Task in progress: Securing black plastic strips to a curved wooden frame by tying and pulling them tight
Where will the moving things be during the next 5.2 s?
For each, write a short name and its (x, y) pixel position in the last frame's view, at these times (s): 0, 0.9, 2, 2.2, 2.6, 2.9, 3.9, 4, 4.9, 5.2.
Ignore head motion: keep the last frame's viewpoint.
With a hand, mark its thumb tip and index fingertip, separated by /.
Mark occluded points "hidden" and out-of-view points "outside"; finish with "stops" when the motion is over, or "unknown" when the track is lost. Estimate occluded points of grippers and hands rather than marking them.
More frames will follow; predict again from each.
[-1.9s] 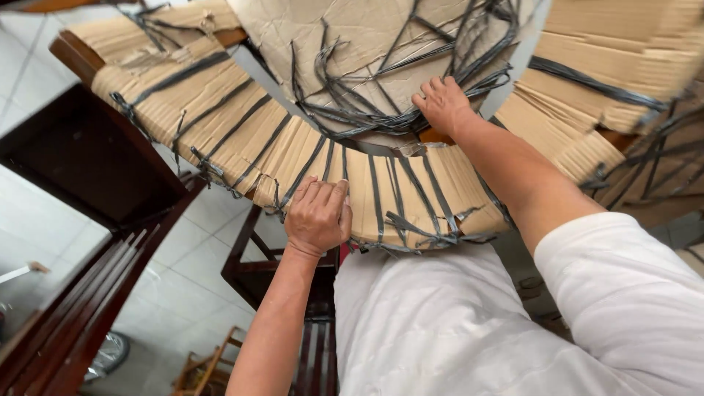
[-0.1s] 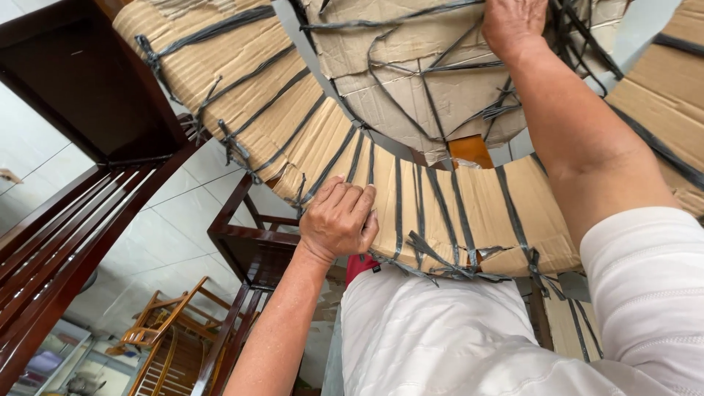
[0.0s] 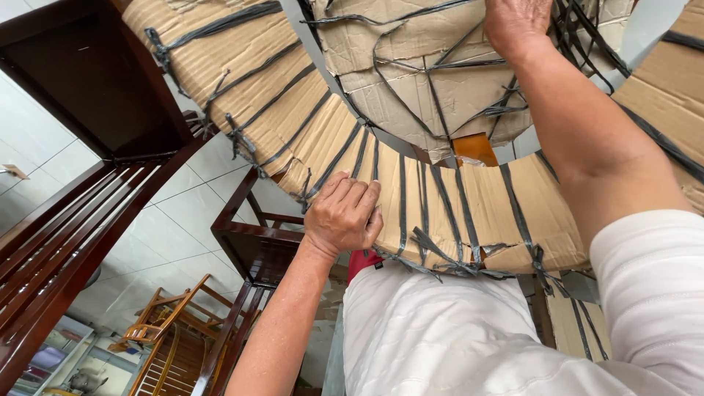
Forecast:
black plastic strip: hidden (538, 113) (498, 286) (558, 229) (586, 188) (561, 147) (670, 215) (645, 208) outside outside
left hand: (375, 206)/(377, 184) (389, 214)/(389, 192) (481, 294)/(467, 287) (466, 165)/(450, 185) (506, 112)/(499, 115) (518, 138)/(509, 137) (583, 196)/(546, 211) (655, 253)/(618, 268) outside outside
right hand: (514, 20)/(494, 6) (570, 151)/(542, 158) (521, 291)/(514, 284) (650, 302)/(624, 306) (696, 231)/(682, 231) (605, 191)/(614, 173) (657, 228)/(635, 231) (668, 239)/(647, 241) outside outside

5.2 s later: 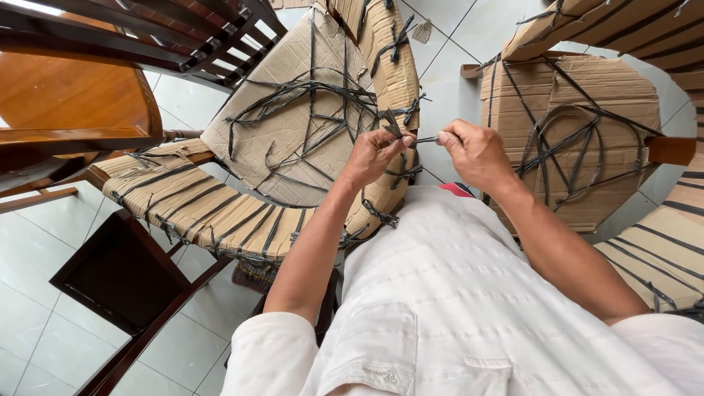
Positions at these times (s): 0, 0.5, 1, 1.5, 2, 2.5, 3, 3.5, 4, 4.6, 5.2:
black plastic strip: (416, 139) (423, 132) (405, 125) (407, 125) (406, 134) (406, 134) (430, 142) (411, 115) (404, 118) (407, 118) (414, 131)
left hand: (413, 139)/(413, 135) (411, 136)/(410, 145) (406, 126)/(402, 140) (402, 124)/(391, 114) (410, 157)/(400, 127) (393, 145)/(391, 148) (406, 127)/(410, 131) (413, 133)/(415, 132) (408, 123)/(410, 130) (407, 140)/(397, 115) (403, 135)/(404, 131)
right hand: (441, 134)/(443, 145) (465, 145)/(462, 111) (409, 145)/(412, 126) (410, 138)/(409, 140) (409, 132)/(411, 139) (415, 131)/(416, 135) (474, 164)/(476, 176) (440, 114)/(426, 95) (414, 126)/(412, 127) (414, 127)/(410, 126) (417, 130)/(412, 136)

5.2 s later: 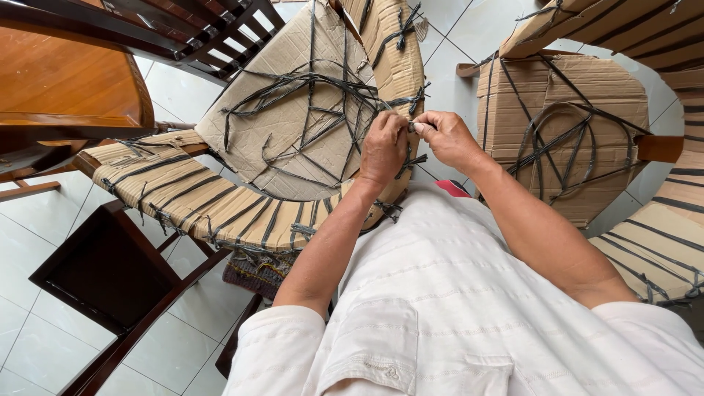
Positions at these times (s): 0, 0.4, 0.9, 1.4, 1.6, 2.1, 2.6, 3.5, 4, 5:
black plastic strip: (411, 126) (414, 120) (413, 119) (414, 90) stops
black plastic strip: hidden hidden hidden hidden hidden (249, 94) (244, 97) (252, 63) (248, 74) (338, 147)
short black strip offcut: hidden hidden (437, 98) (483, 134) hidden hidden hidden outside stops
left hand: (404, 127)/(405, 123) (412, 130)/(409, 133) (396, 145)/(389, 145) (321, 195)/(319, 192) (315, 188)/(318, 192) (309, 175)/(314, 181) (243, 142)/(245, 146) (275, 127)/(264, 126) (210, 136)/(187, 136) (339, 142)/(324, 128)
right hand: (417, 123)/(412, 129) (416, 122)/(415, 122) (428, 112)/(434, 119) (464, 133)/(462, 131) (451, 12)/(452, 3) outside unknown

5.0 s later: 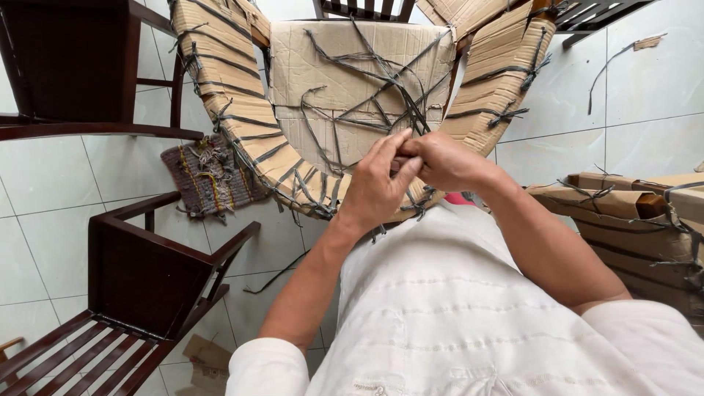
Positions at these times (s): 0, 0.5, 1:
black plastic strip: (405, 157) (460, 119) (479, 142)
left hand: (415, 157)/(411, 135) (375, 128)/(378, 130) (407, 148)/(404, 148)
right hand: (399, 160)/(403, 170) (523, 132)/(524, 151) (521, 168)/(516, 174)

